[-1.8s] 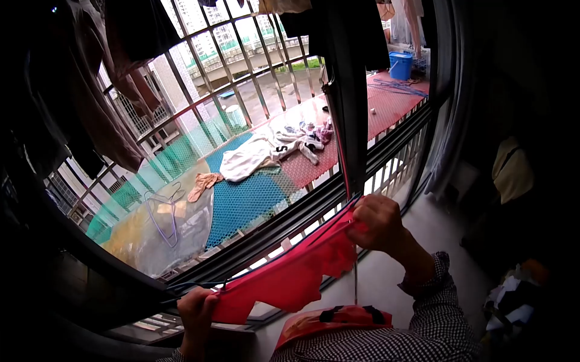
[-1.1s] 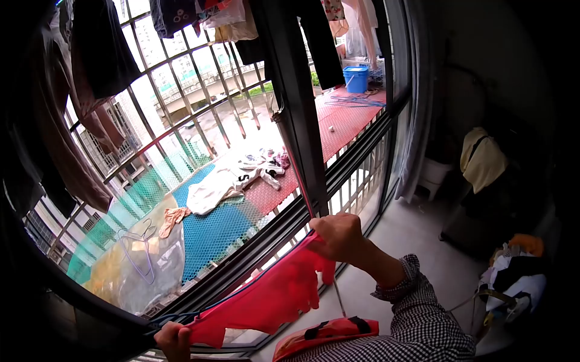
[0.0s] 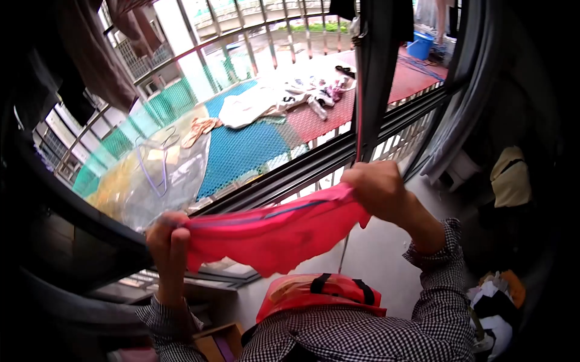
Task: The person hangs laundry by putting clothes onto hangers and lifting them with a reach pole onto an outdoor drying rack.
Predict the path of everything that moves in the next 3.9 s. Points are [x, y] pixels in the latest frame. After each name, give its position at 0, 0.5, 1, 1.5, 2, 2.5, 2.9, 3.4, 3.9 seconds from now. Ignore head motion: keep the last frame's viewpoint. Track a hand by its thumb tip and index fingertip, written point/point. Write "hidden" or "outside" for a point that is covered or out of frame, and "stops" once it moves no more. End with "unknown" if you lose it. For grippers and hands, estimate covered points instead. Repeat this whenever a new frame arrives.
pink garment: [276, 237] [280, 228] [281, 241] [290, 227] [291, 227] [300, 231] [348, 213] [360, 209] [380, 209]
dark blue wire hanger: [254, 218] [236, 212] [243, 210] [249, 213] [257, 221] [276, 214] [324, 148] [331, 134] [310, 144]
metal reach pole: [357, 154] [357, 154] [357, 154] [357, 154] [357, 154] [357, 143] [329, 149] [313, 142] [308, 121]
left hand: [185, 220]/[182, 226] [213, 214]/[211, 211] [221, 210]/[218, 212] [183, 223]/[190, 239] [221, 221]/[212, 207] [254, 177]/[252, 172] [304, 93]/[308, 108] [306, 78]/[311, 101] [328, 129]/[300, 106]
right hand: [349, 179]/[353, 177] [342, 188]/[343, 181] [331, 196]/[343, 193] [339, 199]/[349, 189] [330, 214]/[338, 209] [349, 179]/[353, 175] [329, 214]/[332, 218] [327, 212]/[328, 209] [318, 203]/[315, 195]

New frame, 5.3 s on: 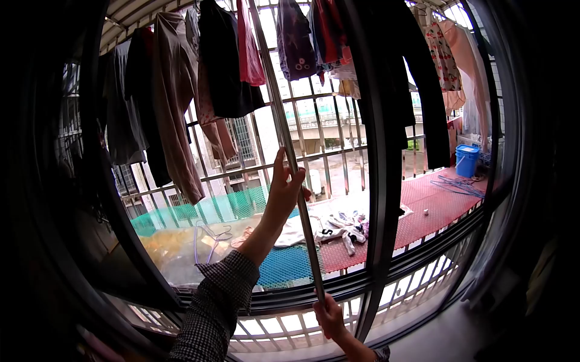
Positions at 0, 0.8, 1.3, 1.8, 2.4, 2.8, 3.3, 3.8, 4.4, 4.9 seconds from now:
pink garment: [250, 50] [243, 64] hidden hidden hidden hidden hidden hidden hidden hidden
metal reach pole: [290, 154] [285, 162] [318, 225] [382, 252] [392, 270] [394, 271] [390, 274] [357, 260] stops
light purple wire hanger: [206, 244] [206, 244] [206, 244] [206, 244] [206, 244] [202, 243] [202, 244] [226, 240] [233, 247] [252, 249]
darker purple wire hanger: [208, 243] [208, 243] [208, 243] [208, 243] [208, 243] [204, 242] [203, 244] [227, 239] [234, 246] [240, 247]
left hand: [303, 169]/[281, 149] [293, 186]/[291, 175] [327, 270]/[327, 265] [347, 315]/[345, 303] [285, 278]/[282, 267] [207, 264]/[204, 260] [214, 265]/[212, 263] [233, 267]/[233, 263] [249, 272]/[249, 272] [254, 270]/[253, 272]
right hand: [315, 304]/[315, 295] [311, 295]/[311, 295] [326, 334]/[329, 335] [344, 326]/[344, 325] [358, 329]/[360, 332] [354, 329]/[365, 324] [357, 327]/[372, 321] [256, 275]/[256, 273] [252, 261]/[253, 261] [254, 264]/[257, 262]

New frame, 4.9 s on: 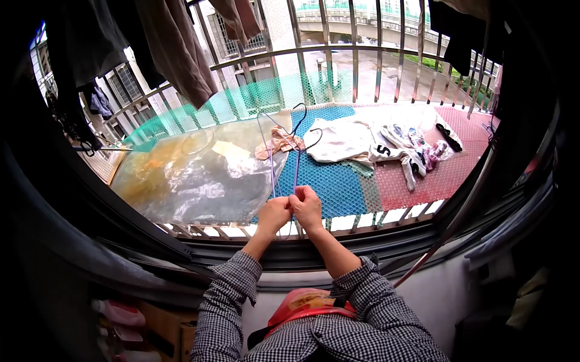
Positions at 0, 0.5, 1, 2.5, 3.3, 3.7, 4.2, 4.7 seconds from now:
light purple wire hanger: [295, 176] [287, 170] [301, 178] [469, 312] hidden hidden hidden hidden
darker purple wire hanger: [275, 172] [268, 161] [267, 171] [258, 173] hidden hidden hidden hidden
left hand: [293, 203]/[289, 204] [277, 177]/[273, 167] [275, 153]/[268, 153] [240, 153]/[231, 151] [505, 325]/[508, 324] unknown
right hand: [292, 194]/[296, 190] [295, 193]/[296, 193] [328, 194]/[330, 193] [433, 330]/[439, 319] unknown

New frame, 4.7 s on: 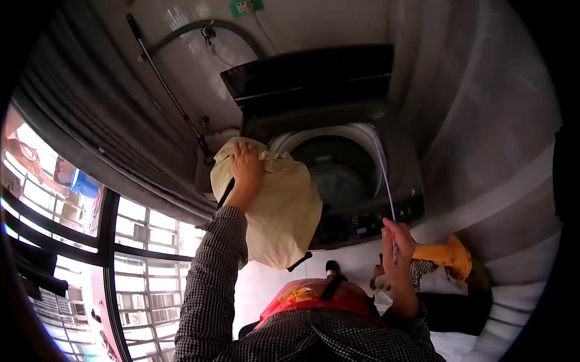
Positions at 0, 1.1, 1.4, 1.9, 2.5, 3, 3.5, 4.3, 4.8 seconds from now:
light purple wire hanger: [387, 190] [249, 149] [112, 253] [167, 316] [196, 338] [185, 328] [172, 332] [197, 348] [204, 339]
pale yellow pants: [272, 204] [175, 211] [201, 290] [219, 311] [210, 324] [196, 330] [199, 320] [209, 344] [235, 354]
left hand: [260, 157]/[255, 149] [82, 192]/[88, 183] [110, 291]/[111, 283] [170, 330]/[166, 325] [182, 324]/[185, 313] [181, 329]/[182, 320] [173, 320]/[174, 312] [183, 341]/[184, 336] [200, 353]/[200, 352]
right hand: [385, 232]/[386, 221] [271, 197]/[260, 181] [150, 296]/[133, 276] [165, 319]/[164, 315] [204, 354]/[197, 352] [184, 334]/[170, 325] [198, 344]/[190, 343] [223, 359]/[208, 358] [198, 340]/[198, 342]

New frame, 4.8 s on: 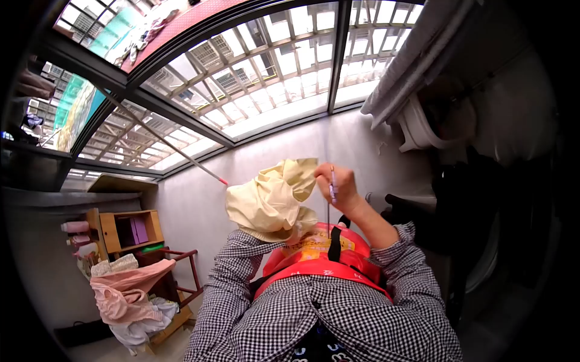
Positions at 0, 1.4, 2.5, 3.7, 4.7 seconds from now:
light purple wire hanger: [331, 188] [361, 155] [115, 199] [55, 123] [102, 78]
pale yellow pants: [272, 199] [263, 201] [137, 234] [84, 181] [79, 162]
left hand: [297, 187]/[295, 183] [195, 233]/[185, 224] [150, 245]/[146, 240] [84, 187]/[81, 185] [78, 169]/[76, 167]
right hand: [320, 177]/[315, 177] [328, 144]/[337, 146] [112, 226]/[120, 220] [47, 110]/[54, 103] [83, 91]/[85, 88]

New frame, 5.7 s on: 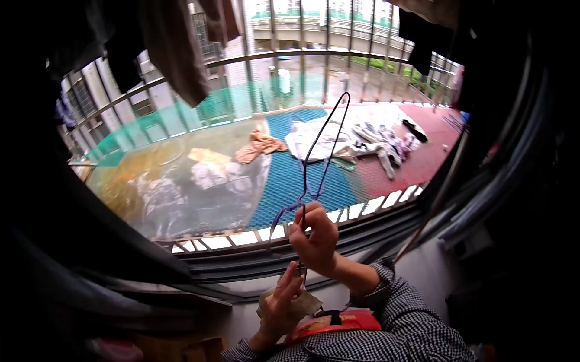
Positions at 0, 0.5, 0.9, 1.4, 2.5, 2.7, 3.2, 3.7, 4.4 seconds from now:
darker purple wire hanger: [313, 181] [369, 256] [455, 274] [462, 292] [488, 223] [487, 222] [471, 234] [454, 270] [425, 288]
pale yellow pants: [292, 306] [358, 320] [398, 326] [399, 327] [454, 304] [449, 306] [429, 322] [409, 324] [432, 310]
left hand: [311, 303]/[302, 279] [344, 324]/[344, 314] [393, 329]/[391, 320] [396, 323]/[401, 314] [449, 286]/[466, 251] [450, 291]/[459, 257] [437, 299]/[444, 271] [421, 295]/[438, 277] [359, 281]/[384, 276]
right hand: [292, 224]/[303, 227] [428, 273]/[447, 255] [483, 282]/[495, 271] [476, 300]/[484, 287] [462, 297]/[479, 277] [447, 311]/[462, 287] [427, 325]/[424, 307] [404, 328]/[404, 317] [472, 300]/[482, 297]

